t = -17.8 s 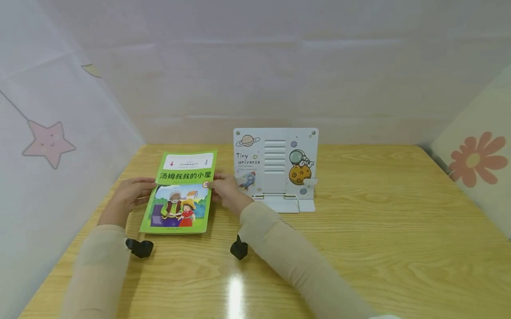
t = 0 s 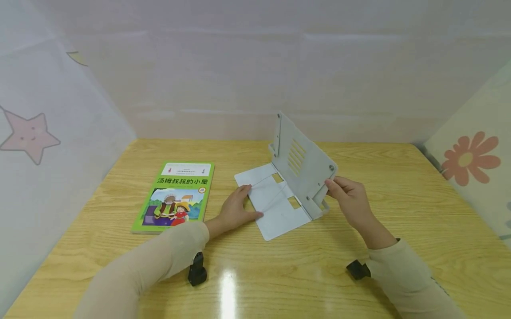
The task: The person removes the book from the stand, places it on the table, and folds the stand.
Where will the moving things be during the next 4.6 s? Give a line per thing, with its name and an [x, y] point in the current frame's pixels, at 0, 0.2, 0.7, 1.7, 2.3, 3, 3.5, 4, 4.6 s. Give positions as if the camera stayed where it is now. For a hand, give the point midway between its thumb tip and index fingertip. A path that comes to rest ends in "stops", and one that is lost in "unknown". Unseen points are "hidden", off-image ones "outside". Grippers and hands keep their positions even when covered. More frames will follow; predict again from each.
white folding book stand: [289, 183] [289, 184] [289, 183] [289, 183] [288, 184] [285, 185] [281, 186] [276, 187] [272, 189]
right hand: [330, 181] [330, 180] [329, 181] [328, 182] [326, 183] [317, 187] [308, 191] [299, 196] [283, 209]

